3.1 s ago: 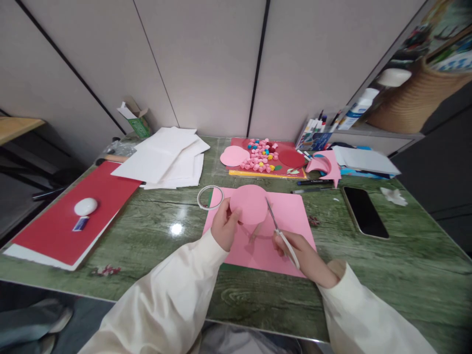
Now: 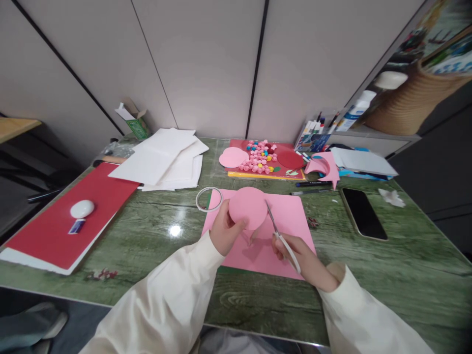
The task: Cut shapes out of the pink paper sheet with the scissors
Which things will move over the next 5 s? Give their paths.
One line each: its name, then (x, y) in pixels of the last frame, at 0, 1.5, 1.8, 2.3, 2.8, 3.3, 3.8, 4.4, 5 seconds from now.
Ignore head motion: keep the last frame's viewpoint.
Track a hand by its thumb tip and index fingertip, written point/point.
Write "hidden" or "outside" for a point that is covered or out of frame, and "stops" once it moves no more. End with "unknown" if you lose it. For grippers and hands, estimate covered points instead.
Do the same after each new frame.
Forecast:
left hand: (249, 217)/(242, 203) (241, 214)/(241, 207) (240, 212)/(240, 208) (244, 215)/(245, 210) (239, 212)/(240, 206) (247, 218)/(243, 207) (246, 219)/(242, 205) (242, 217)/(240, 205) (242, 219)/(242, 208)

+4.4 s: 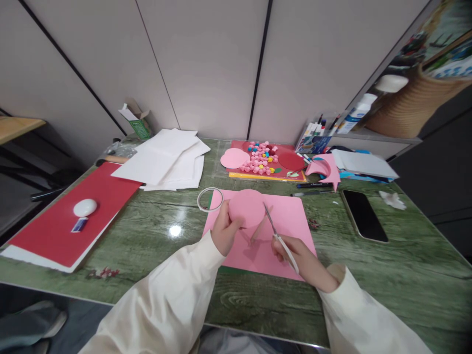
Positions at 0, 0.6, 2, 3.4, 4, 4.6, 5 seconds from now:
left hand: (243, 217)/(241, 206) (243, 219)/(243, 208) (240, 218)/(241, 206) (245, 220)/(241, 203) (252, 218)/(241, 204) (252, 221)/(243, 203) (249, 218)/(239, 201)

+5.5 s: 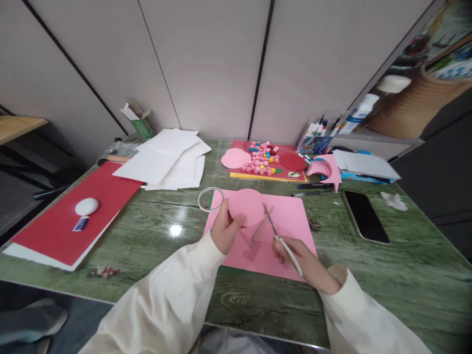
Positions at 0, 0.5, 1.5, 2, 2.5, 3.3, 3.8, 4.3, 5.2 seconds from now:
left hand: (245, 214)/(241, 205) (249, 216)/(245, 210) (246, 214)/(244, 209) (250, 218)/(247, 207) (248, 216)/(244, 206) (249, 217)/(247, 211) (246, 215)/(244, 207) (247, 215)/(244, 217) (244, 212)/(243, 208)

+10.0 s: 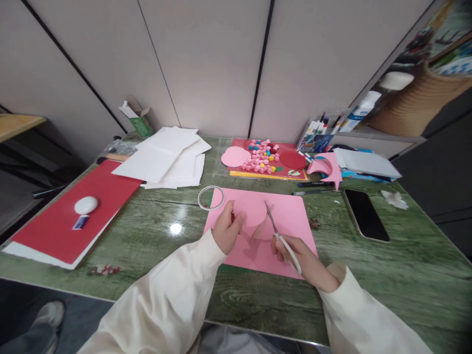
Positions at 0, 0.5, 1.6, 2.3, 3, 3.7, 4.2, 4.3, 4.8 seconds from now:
left hand: (245, 212)/(243, 214) (246, 213)/(243, 212) (245, 213)/(243, 208) stops

